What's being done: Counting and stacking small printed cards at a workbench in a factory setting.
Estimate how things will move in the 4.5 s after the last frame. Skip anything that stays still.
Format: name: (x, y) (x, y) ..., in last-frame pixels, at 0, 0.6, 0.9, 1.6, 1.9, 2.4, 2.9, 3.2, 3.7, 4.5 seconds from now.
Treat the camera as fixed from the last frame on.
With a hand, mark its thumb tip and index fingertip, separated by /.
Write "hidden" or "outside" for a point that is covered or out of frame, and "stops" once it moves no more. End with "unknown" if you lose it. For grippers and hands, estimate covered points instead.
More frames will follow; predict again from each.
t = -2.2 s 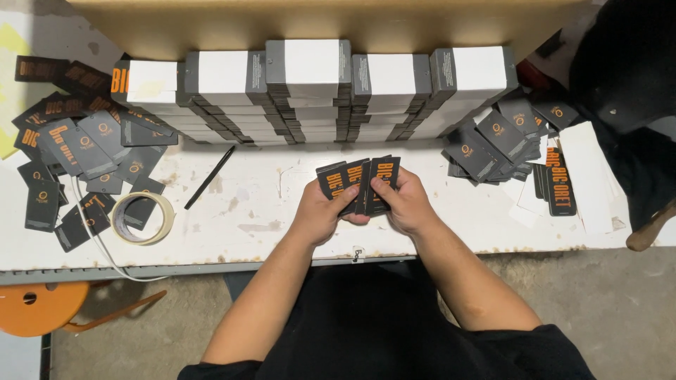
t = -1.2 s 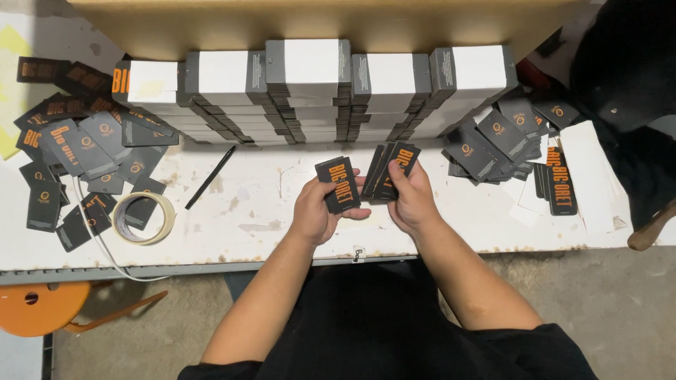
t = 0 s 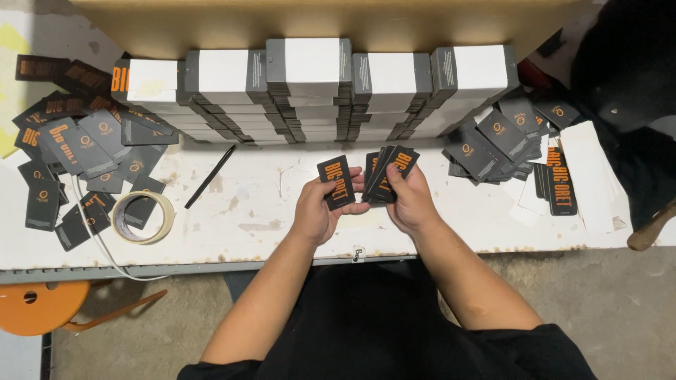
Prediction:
stack of black printed cards: (364, 178) (378, 183) (374, 180) (374, 181) (349, 180) (343, 192) (352, 218) (350, 219) (356, 203) (355, 198)
left hand: (337, 181)/(358, 171) (359, 210)/(353, 171) (363, 210)/(364, 167) (366, 208)/(374, 159) (348, 188)/(323, 157) (350, 189)/(341, 155) (345, 193)/(329, 155) (345, 190)/(330, 151) (366, 214)/(350, 149) (364, 211)/(354, 172)
right hand: (391, 164)/(385, 161) (377, 179)/(372, 173) (375, 190)/(379, 169) (377, 195)/(379, 176) (353, 194)/(355, 177) (346, 226)/(346, 164) (340, 244)/(338, 171) (339, 244)/(337, 174) (347, 250)/(354, 161) (460, 164)/(477, 154)

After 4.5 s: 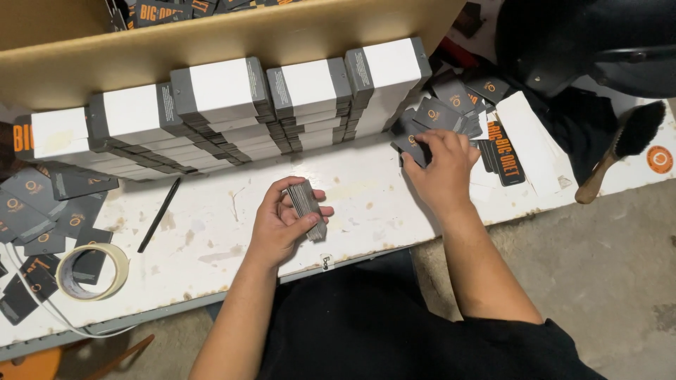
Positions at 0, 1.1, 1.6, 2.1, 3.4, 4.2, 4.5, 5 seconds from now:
black card with orange print: (415, 148) (349, 191) hidden hidden hidden hidden hidden hidden
black card with orange print: hidden hidden hidden hidden (430, 143) (426, 151) (441, 149) (395, 182)
right hand: (405, 155)/(418, 142) (359, 194)/(351, 183) (342, 215)/(334, 197) (425, 157)/(441, 135) (332, 199)/(327, 181) (413, 164)/(435, 142) (432, 159)/(452, 131) (387, 182)/(426, 146)

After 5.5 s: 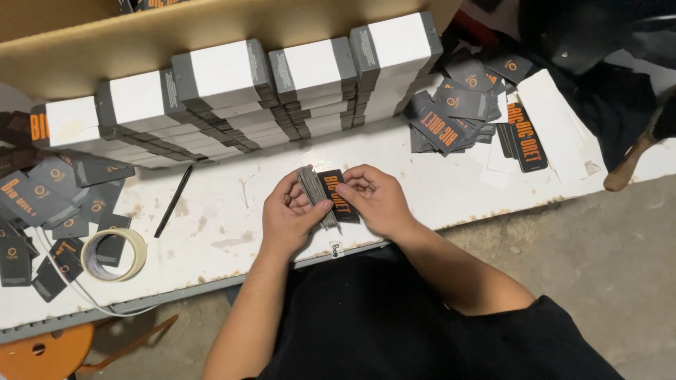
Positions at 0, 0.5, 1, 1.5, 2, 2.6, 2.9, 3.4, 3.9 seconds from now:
stack of black printed cards: (316, 195) (318, 194) (318, 198) (313, 195) (314, 191) (315, 198) (325, 210) (327, 225) (319, 228)
black card with orange print: (437, 130) (437, 130) (440, 129) (399, 162) hidden hidden hidden hidden hidden
left hand: (333, 205)/(312, 169) (330, 204)/(311, 169) (331, 208)/(317, 171) (327, 205)/(311, 169) (333, 209)/(309, 165) (331, 204)/(323, 174) (340, 217)/(320, 170) (339, 208)/(335, 181) (278, 167)/(332, 183)
right hand: (339, 188)/(340, 179) (333, 199)/(328, 193) (425, 154)/(451, 124) (397, 179)/(422, 120) (330, 212)/(321, 148) (322, 253)/(319, 161) (317, 266)/(324, 172) (317, 261)/(328, 183) (309, 261)/(316, 191)

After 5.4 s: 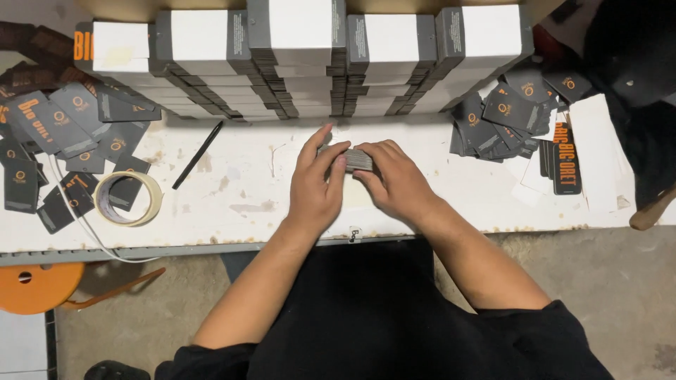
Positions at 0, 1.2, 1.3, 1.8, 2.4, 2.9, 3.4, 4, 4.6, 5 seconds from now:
stack of black printed cards: (358, 160) (345, 155) (346, 155) (344, 154) (348, 153) (350, 158) (349, 160) (336, 161) (336, 154) (335, 149)
left hand: (340, 159)/(348, 143) (328, 166)/(329, 135) (328, 167)/(330, 136) (325, 167)/(325, 151) (334, 158)/(328, 161) (334, 168)/(325, 172) (331, 165)/(326, 170) (335, 173)/(331, 151) (337, 164)/(330, 142) (333, 159)/(324, 123)
right hand: (357, 170)/(356, 150) (356, 164)/(358, 142) (357, 162)/(358, 141) (354, 166)/(360, 144) (355, 162)/(362, 144) (355, 169)/(363, 150) (356, 172)/(364, 146) (352, 163)/(349, 150) (348, 159)/(349, 142) (348, 155)/(349, 137)

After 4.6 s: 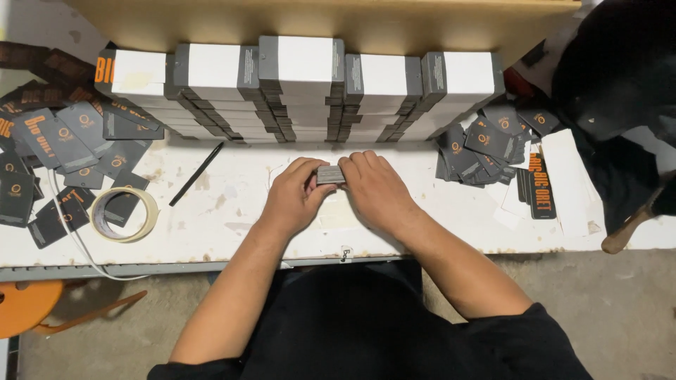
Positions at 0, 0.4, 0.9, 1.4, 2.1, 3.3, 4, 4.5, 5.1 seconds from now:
stack of black printed cards: (333, 175) (332, 170) (336, 169) (347, 174) (330, 177) (325, 177) (339, 173) (336, 177) (327, 172)
left hand: (333, 184)/(328, 164) (330, 179)/(323, 147) (334, 189)/(336, 156) (358, 188)/(347, 165) (341, 179)/(342, 166) (340, 174)/(341, 166) (350, 176)/(339, 168) (351, 180)/(338, 179) (335, 164)/(325, 177)
right hand: (344, 180)/(345, 164) (344, 177)/(345, 160) (344, 180)/(345, 162) (346, 192)/(346, 170) (344, 199)/(331, 165) (343, 189)/(328, 161) (333, 195)/(358, 158) (333, 189)/(347, 164) (329, 198)/(344, 178)

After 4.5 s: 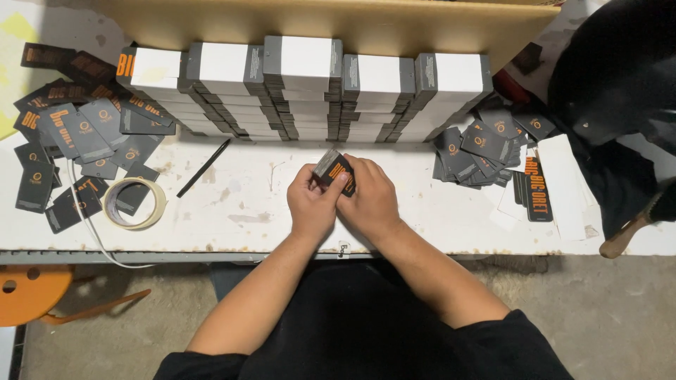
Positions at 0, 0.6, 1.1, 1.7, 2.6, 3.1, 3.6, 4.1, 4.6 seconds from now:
stack of black printed cards: (334, 171) (325, 165) (350, 171) (347, 169) (345, 170) (349, 167) stops
left hand: (349, 174)/(336, 173) (334, 159)/(323, 170) (335, 178)/(343, 151) (331, 179)/(338, 157) (335, 180)/(338, 161) (334, 175)/(333, 156) (335, 172)/(332, 155) (335, 174)/(343, 158) (338, 173)/(343, 156)
right hand: (331, 182)/(345, 158) (326, 189)/(341, 171) (359, 182)/(356, 162) (358, 179)/(355, 156) (357, 179)/(356, 155) (361, 179)/(365, 158) (361, 177)/(363, 150) (358, 179)/(357, 150) (359, 177)/(364, 151)

